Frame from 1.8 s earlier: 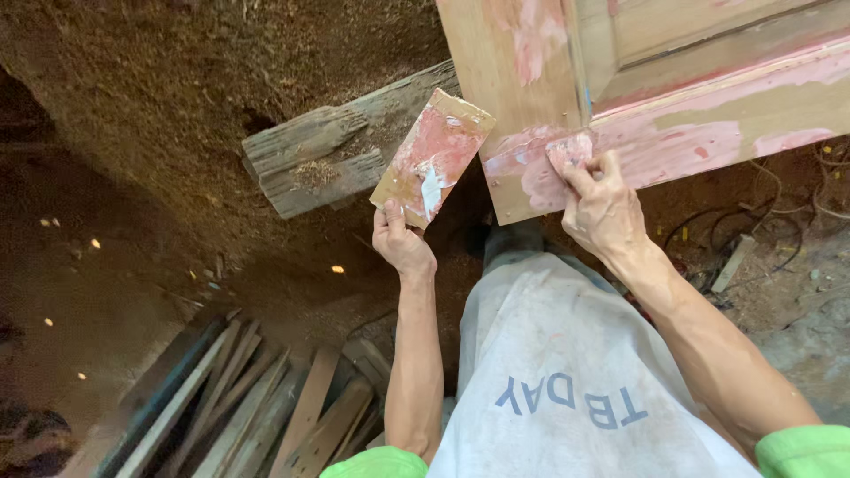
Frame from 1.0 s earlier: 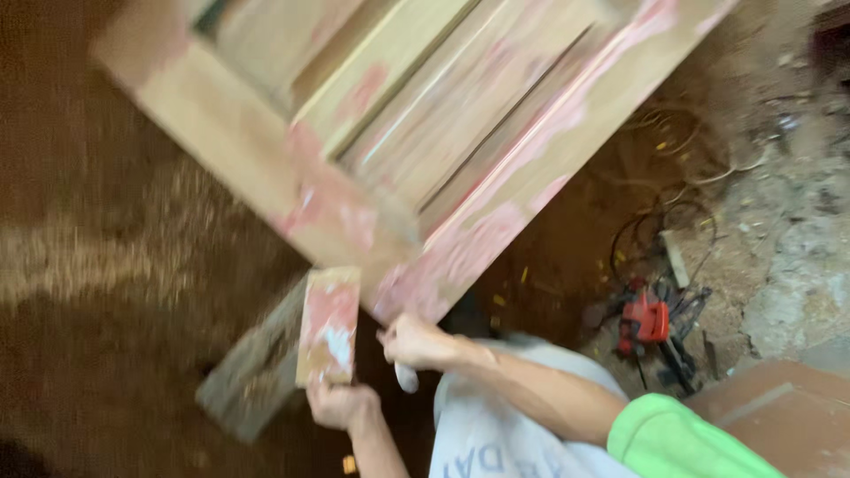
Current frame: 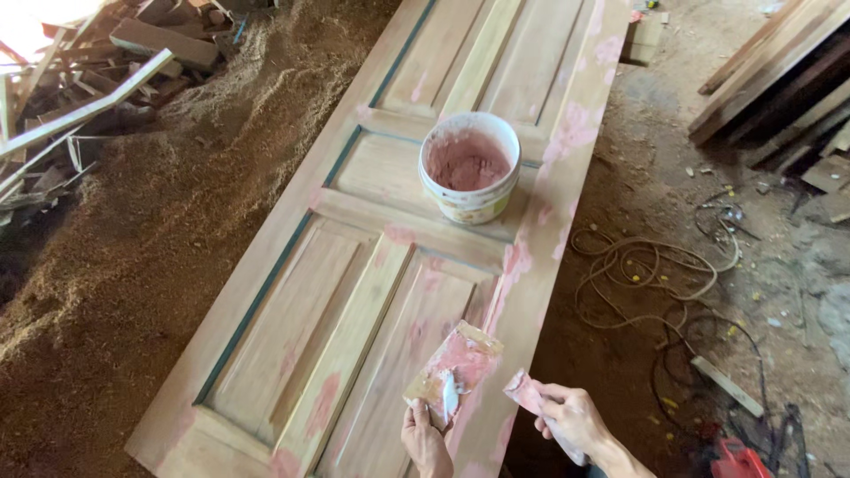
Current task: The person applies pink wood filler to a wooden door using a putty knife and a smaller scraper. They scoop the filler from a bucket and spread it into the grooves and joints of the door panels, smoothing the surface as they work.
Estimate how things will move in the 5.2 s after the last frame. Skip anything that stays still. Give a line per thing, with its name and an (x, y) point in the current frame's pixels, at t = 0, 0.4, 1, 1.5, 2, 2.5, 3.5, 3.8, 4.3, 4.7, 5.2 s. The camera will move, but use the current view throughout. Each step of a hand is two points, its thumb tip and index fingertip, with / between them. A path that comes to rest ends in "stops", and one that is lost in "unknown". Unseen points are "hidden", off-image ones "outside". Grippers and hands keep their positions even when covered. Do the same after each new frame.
filler-smeared rectangular scraper board: (453, 373) (559, 289) (619, 162) (576, 120) (564, 125) (566, 122) (577, 127) (583, 123) (585, 115) (580, 113) (585, 81)
putty knife with gray handle: (545, 414) (645, 280) (721, 150) (677, 85) (663, 86) (668, 101) (658, 80) (681, 84) (668, 91) (671, 89) (677, 25)
left hand: (416, 402)/(428, 398) (523, 306)/(532, 304) (596, 183)/(604, 184) (562, 138)/(565, 139) (557, 137)/(554, 136) (548, 134)/(549, 131) (550, 137)/(556, 134) (558, 133)/(563, 133) (557, 121)/(565, 127) (557, 117)/(567, 124) (569, 86)/(572, 91)
right hand: (539, 398)/(529, 386) (647, 266)/(647, 247) (720, 140)/(713, 136) (678, 87)/(673, 82) (667, 89)/(648, 87) (663, 101)/(659, 100) (664, 84)/(654, 80) (677, 87)/(672, 86) (667, 94)/(660, 99) (664, 84)/(651, 91) (679, 27)/(675, 25)

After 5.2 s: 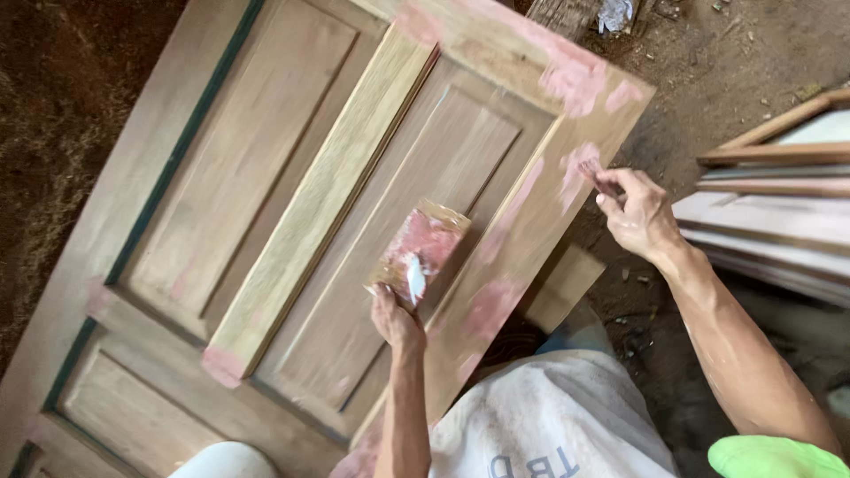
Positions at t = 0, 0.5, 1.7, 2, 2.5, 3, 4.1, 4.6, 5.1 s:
filler-smeared rectangular scraper board: (418, 254) (411, 198) (420, 183) (422, 181) (421, 182) (427, 182) stops
putty knife with gray handle: (602, 187) (618, 89) (586, 9) (602, 29) (624, 20) outside outside (603, 8) outside
left hand: (377, 286)/(393, 274) (374, 235)/(391, 227) (383, 217)/(403, 215) (384, 215)/(406, 216) (383, 215)/(406, 215) (389, 214)/(411, 216) (384, 215)/(409, 218) (390, 207)/(412, 210) (392, 206)/(410, 212)
right hand: (600, 199)/(600, 181) (617, 105)/(604, 91) (608, 8)/(583, 11) (619, 45)/(601, 41) (658, 19)/(624, 26) outside/(589, 5) outside (618, 17)/(601, 20) outside

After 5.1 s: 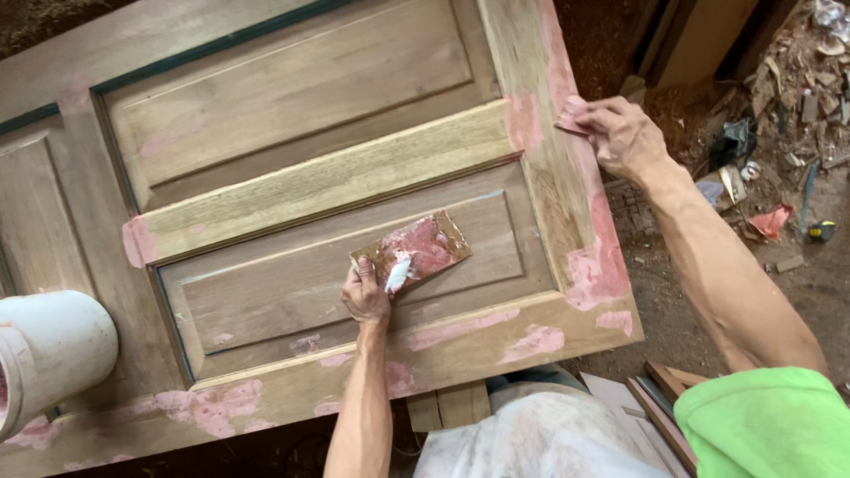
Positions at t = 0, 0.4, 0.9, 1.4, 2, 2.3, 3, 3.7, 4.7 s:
filler-smeared rectangular scraper board: (410, 252) (413, 256) (410, 254) (411, 260) (486, 247) (541, 186) (544, 168) (547, 143) (568, 120)
putty knife with gray handle: (584, 119) (587, 113) (602, 179) (667, 325) (648, 394) (677, 322) (655, 312) (726, 232) outside
left hand: (362, 255)/(376, 264) (364, 257)/(375, 263) (358, 260)/(378, 271) (354, 268)/(376, 276) (428, 252)/(444, 248) (485, 200)/(492, 197) (499, 184)/(499, 179) (502, 157)/(505, 160) (520, 129)/(513, 143)
right hand: (597, 131)/(579, 121) (590, 128)/(581, 115) (612, 201)/(598, 189) (672, 331)/(667, 322) (653, 377)/(643, 355) (676, 326)/(662, 309) (663, 324)/(650, 305) (709, 218)/(686, 209) outside

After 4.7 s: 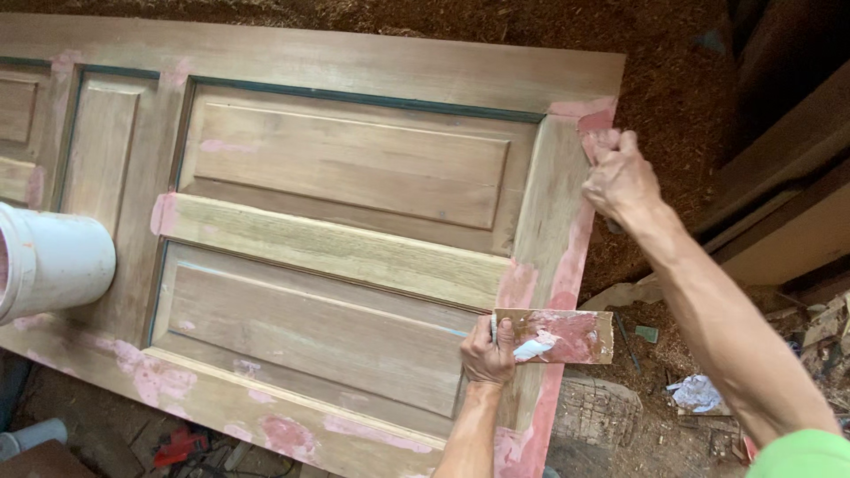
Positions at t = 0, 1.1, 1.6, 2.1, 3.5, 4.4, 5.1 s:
filler-smeared rectangular scraper board: (554, 336) (554, 337) (555, 341) (555, 345) (566, 329) (597, 414) outside
putty knife with gray handle: (603, 167) (605, 117) (682, 146) (635, 202) (636, 198) outside outside
left hand: (507, 319)/(500, 320) (509, 320)/(502, 322) (510, 323)/(505, 327) (508, 324)/(507, 329) (522, 315)/(513, 320) (538, 415)/(552, 412) outside
right hand: (610, 166)/(605, 162) (591, 140)/(562, 119) (667, 160)/(655, 144) (629, 192)/(621, 175) (620, 200)/(652, 225) outside outside

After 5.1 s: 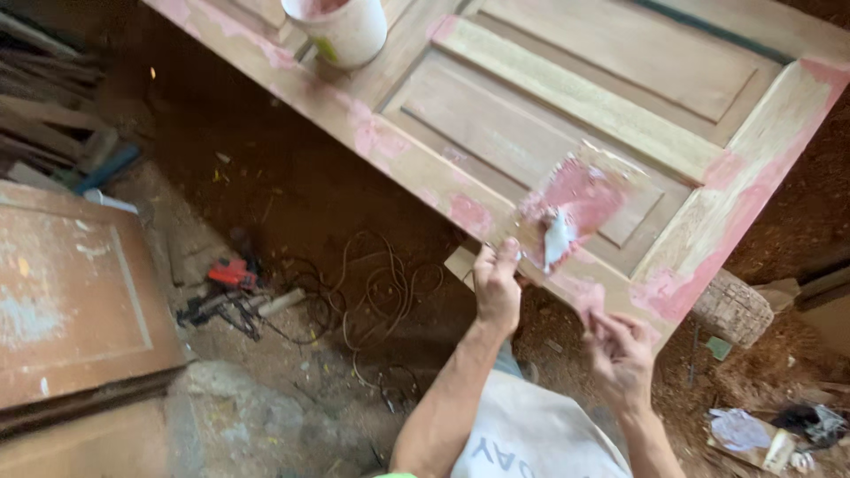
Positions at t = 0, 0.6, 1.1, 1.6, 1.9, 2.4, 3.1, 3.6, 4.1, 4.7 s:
filler-smeared rectangular scraper board: (571, 210) (510, 78) (490, 27) (531, 18) (532, 27) (538, 23) (538, 23) (542, 19) (539, 21) (535, 30)
putty knife with gray handle: (600, 325) (546, 153) (460, 80) (646, 74) (729, 42) (724, 44) (709, 33) (659, 12) outside (787, 22)
left hand: (510, 242)/(523, 245) (456, 92)/(474, 91) (441, 25)/(457, 33) (506, 14)/outside (499, 19)/(493, 5) (506, 15)/(501, 0) (505, 16)/(501, 2) (505, 16)/outside (502, 17)/(496, 3) (504, 22)/(498, 8)
right hand: (588, 334)/(595, 314) (535, 168)/(543, 142) (454, 88)/(460, 70) (645, 71)/(666, 58) (716, 49)/(732, 35) (718, 50)/(721, 47) (704, 31)/(707, 21) (649, 11)/(657, 0) outside (761, 33)/(755, 34)

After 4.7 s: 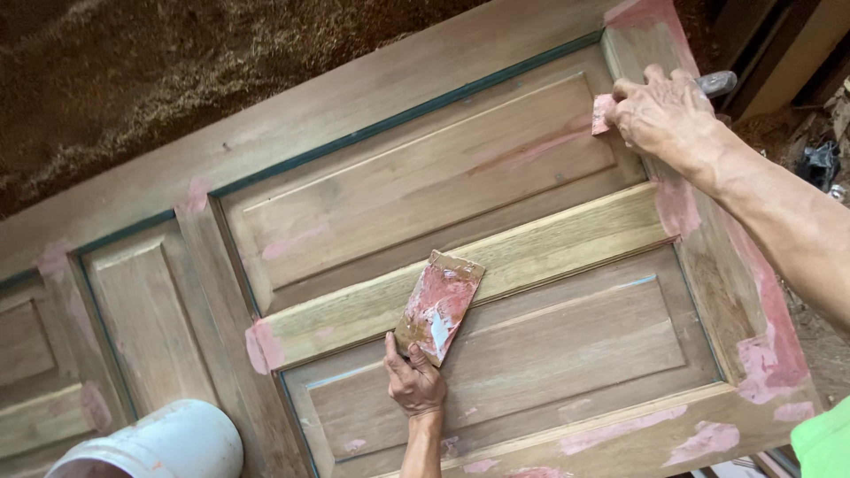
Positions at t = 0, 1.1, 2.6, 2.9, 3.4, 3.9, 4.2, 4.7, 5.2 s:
filler-smeared rectangular scraper board: (438, 308) (448, 293) outside outside outside outside outside outside outside
putty knife with gray handle: (644, 102) (419, 206) (328, 418) (340, 371) (316, 394) (302, 414) (316, 391) (315, 391) (348, 380)
left hand: (413, 345)/(387, 335) (423, 332)/(396, 323) outside outside outside outside outside outside outside
right hand: (636, 130)/(622, 127) (410, 209)/(395, 193) (353, 426)/(331, 418) (352, 380)/(334, 370) (314, 403)/(298, 390) (328, 423)/(306, 415) (313, 396)/(308, 381) (335, 403)/(317, 395) (357, 389)/(349, 368)

